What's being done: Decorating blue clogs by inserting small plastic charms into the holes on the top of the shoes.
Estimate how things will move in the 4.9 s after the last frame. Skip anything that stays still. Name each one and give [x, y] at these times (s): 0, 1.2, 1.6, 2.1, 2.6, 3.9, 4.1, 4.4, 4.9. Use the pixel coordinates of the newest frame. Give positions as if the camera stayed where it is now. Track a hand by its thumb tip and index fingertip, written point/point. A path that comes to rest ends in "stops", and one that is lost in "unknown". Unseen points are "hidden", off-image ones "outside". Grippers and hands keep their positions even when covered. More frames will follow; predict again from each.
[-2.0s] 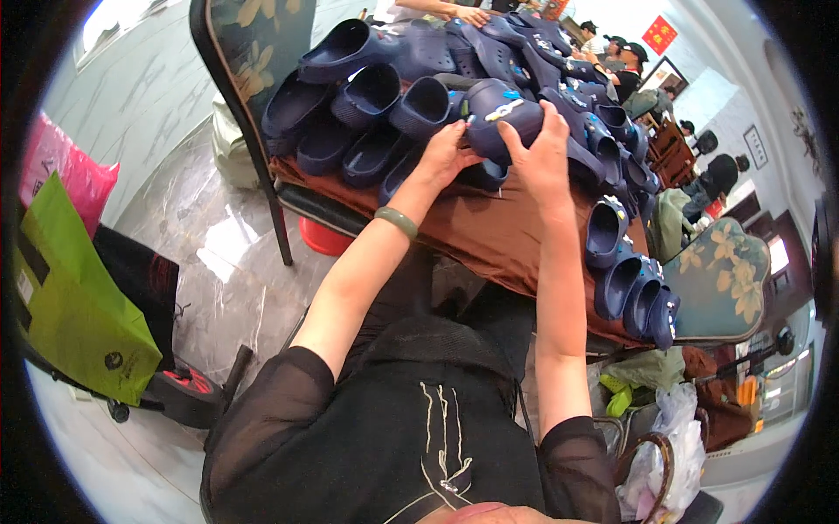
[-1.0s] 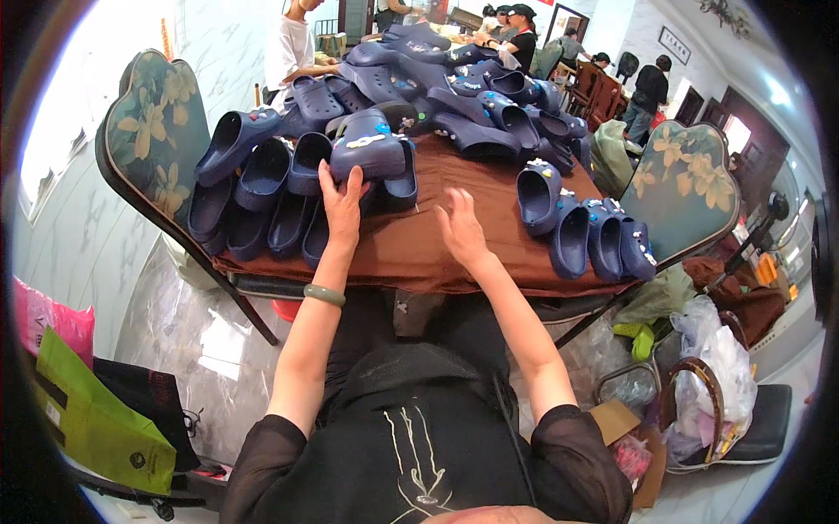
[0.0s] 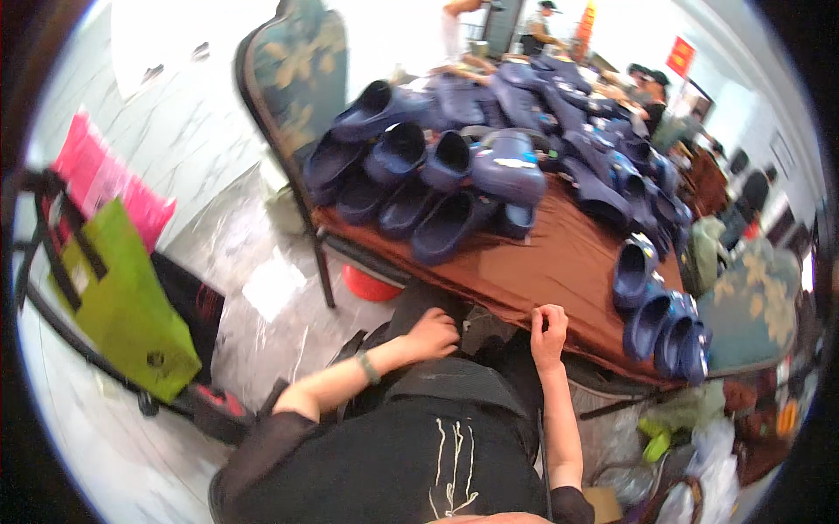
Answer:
navy clog with white and yellow charms: [634, 270] [634, 270] [636, 269] [574, 285] [540, 286] [522, 289] stops
white bunny charm: [646, 245] [646, 245] [646, 245] [646, 245] [646, 245] [564, 274] [564, 274] [566, 275] [574, 273]
left hand: [454, 346]/[453, 340] [452, 322]/[456, 302] [445, 322]/[449, 303] [511, 281]/[510, 289] [487, 261]/[483, 262] [536, 276]/[535, 280] stops
right hand: [536, 313]/[539, 314] [579, 297]/[593, 285] [621, 296]/[622, 291] [508, 299]/[517, 294] [588, 273]/[599, 265] [551, 276]/[568, 260] [550, 276]/[567, 260] [552, 281]/[570, 260] [548, 272]/[555, 256]

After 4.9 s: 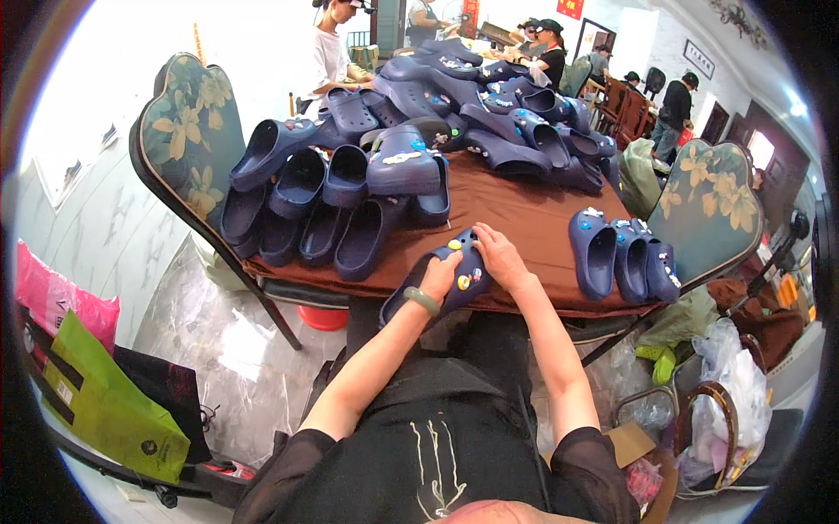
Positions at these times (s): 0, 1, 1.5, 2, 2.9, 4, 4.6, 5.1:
navy clog with white and yellow charms: [446, 275] [446, 270] [444, 266] [442, 271] [446, 267] [447, 266] [450, 262] [439, 293]
white bunny charm: [502, 235] [518, 223] stops
round yellow charm: [463, 282] [463, 282] [463, 282] [463, 282] [463, 282] hidden [532, 243] hidden
small red and blue charm: [477, 274] [477, 274] [470, 249] hidden hidden hidden hidden [521, 253]
left hand: [460, 252]/[464, 254] [454, 242]/[458, 246] [456, 238]/[459, 241] [461, 250]/[457, 239] [463, 250]/[462, 246] [461, 247]/[456, 242] [460, 247]/[457, 243] [446, 295]/[447, 286]
right hand: [476, 245]/[477, 227] [478, 272]/[471, 243] [475, 245]/[467, 243] [448, 225]/[445, 224] [473, 255]/[472, 255] [515, 242]/[520, 242] [526, 239]/[536, 231] [512, 228]/[521, 222]

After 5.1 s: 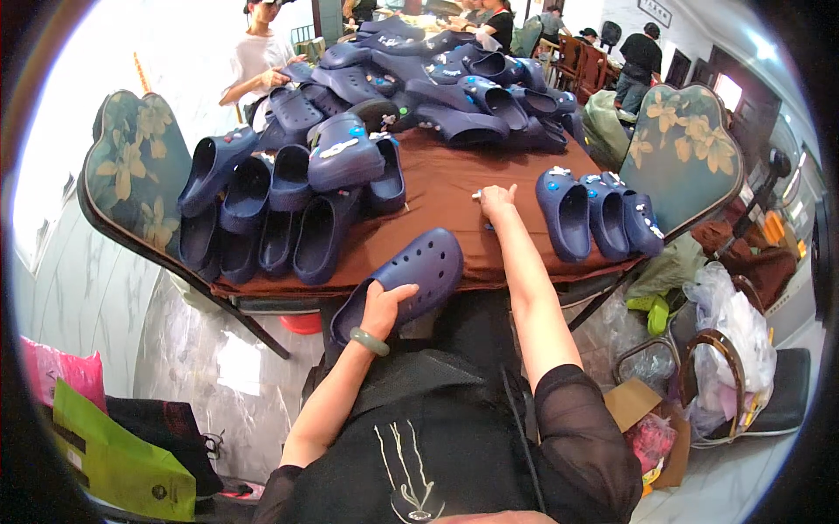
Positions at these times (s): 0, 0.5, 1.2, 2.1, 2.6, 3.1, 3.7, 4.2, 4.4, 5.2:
white bunny charm: [477, 195] [438, 224] [428, 263] [433, 253] [430, 254] [439, 248] [425, 236] stops
yellow ring charm: [496, 220] [496, 220] [496, 220] [496, 220] [496, 220] [496, 220] [496, 219] [501, 197] [458, 219] [420, 234]
left hand: [413, 285]/[413, 274] [418, 287]/[416, 275] [422, 286]/[420, 273] [421, 282]/[423, 264] [421, 279]/[422, 268] [420, 276]/[418, 267] [415, 266]/[412, 256] [417, 266]/[416, 257] [419, 270]/[417, 258] [417, 266]/[417, 250]
right hand: [477, 202]/[486, 194] [458, 216]/[454, 210] [453, 260]/[449, 248] [457, 251]/[431, 223] [455, 251]/[445, 236] [440, 245]/[437, 227] [492, 220]/[495, 215] [496, 198]/[496, 193] [465, 213]/[461, 208] [421, 235]/[418, 225]

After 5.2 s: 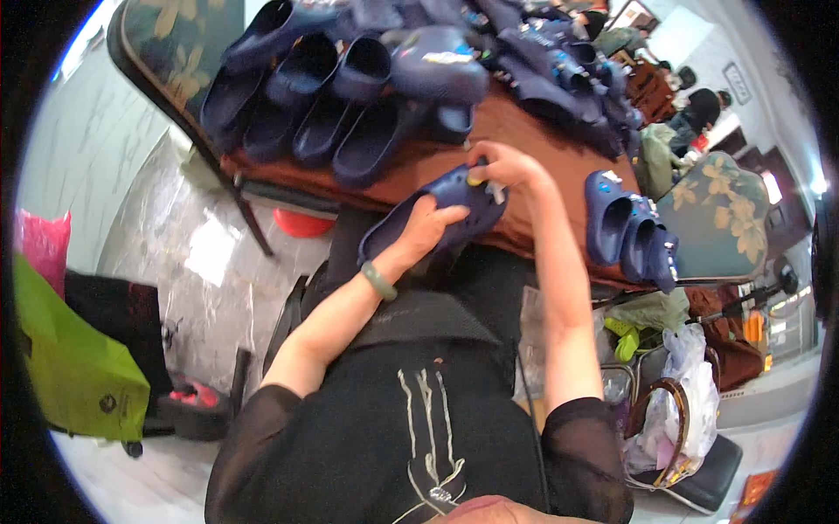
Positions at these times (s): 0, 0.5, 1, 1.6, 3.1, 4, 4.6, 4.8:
navy clog with white and yellow charms: [439, 214] [439, 215] [440, 213] [433, 221] [438, 205] [441, 191] [441, 197] [437, 191]
round yellow charm: [549, 206] [549, 206] [549, 206] [549, 206] [468, 218] [469, 204] stops
left hand: [466, 210]/[469, 194] [461, 211]/[462, 202] [461, 207]/[461, 199] [461, 210]/[459, 200] [461, 177]/[456, 197] [455, 197]/[459, 191] [466, 190]/[461, 200] [467, 202]/[458, 198]
right hand: [473, 180]/[472, 169] [466, 174]/[469, 170] [463, 179]/[472, 172] [462, 180]/[463, 175] [464, 223]/[473, 212] [462, 210]/[471, 202] [468, 209]/[472, 201] [471, 209]/[470, 200]

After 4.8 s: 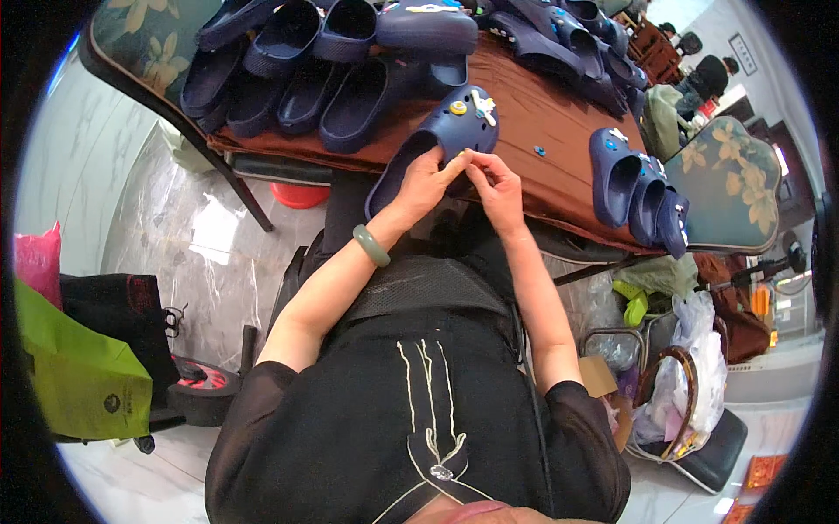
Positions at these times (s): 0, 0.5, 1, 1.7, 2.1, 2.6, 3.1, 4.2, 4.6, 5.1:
navy clog with white and yellow charms: [439, 147] [443, 158] [427, 165] [425, 163] [440, 157] [435, 164] outside [326, 10] stops
navy clog with blue flower and white charms: [613, 177] [613, 177] [613, 177] [613, 177] [613, 177] [613, 177] [613, 177] [599, 165] [524, 126] [523, 131]
round yellow charm: [465, 155] [468, 180] [463, 183] [463, 183] [463, 183] [463, 183] hidden hidden hidden hidden
small red and blue charm: [539, 151] [545, 153] [451, 123] hidden hidden [413, 134] hidden hidden hidden hidden
left hand: [471, 158]/[462, 155] [467, 184]/[460, 171] [472, 182]/[463, 171] [467, 186]/[462, 172] [466, 191]/[461, 177] [438, 187]/[438, 175] outside [434, 157]/[432, 152] [413, 206]/[411, 199] [419, 215]/[412, 207]
right hand: [476, 165]/[474, 156] [542, 153]/[548, 150] [465, 129]/[461, 125] [440, 136]/[444, 134] [442, 146]/[445, 140] [519, 158]/[527, 148] [497, 145]/[501, 142] [571, 181]/[583, 179] [500, 162]/[514, 158] [575, 170]/[579, 171]

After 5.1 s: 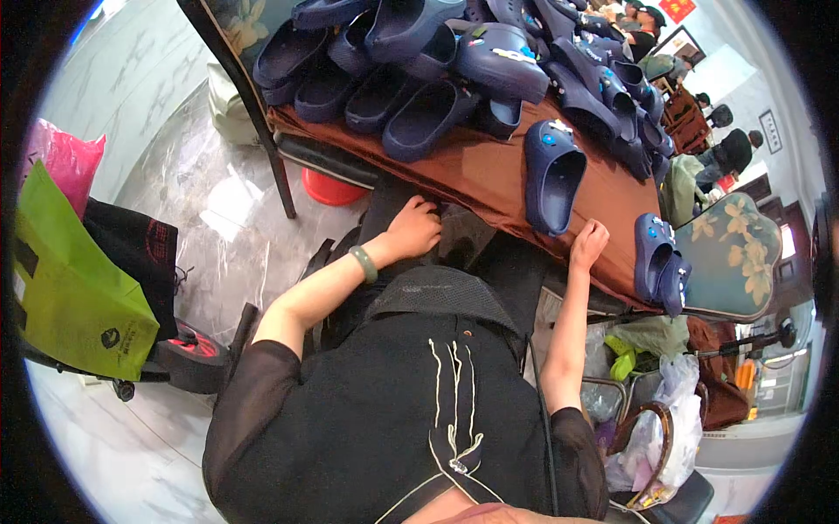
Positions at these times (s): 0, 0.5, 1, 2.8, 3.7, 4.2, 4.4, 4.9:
left hand: [442, 239]/[437, 230] [513, 257]/[504, 264] [514, 264]/[510, 271] [469, 235]/[501, 239] [453, 225]/[483, 237] [487, 274]/[487, 268] [527, 209]/[519, 202] [455, 108]/[442, 47]
right hand: [589, 219]/[592, 220] [586, 313]/[589, 313] [654, 372]/[658, 360] [498, 300]/[498, 297] [510, 308]/[508, 307] [594, 160]/[592, 158] [553, 119]/[563, 82] [518, 98]/[514, 60]

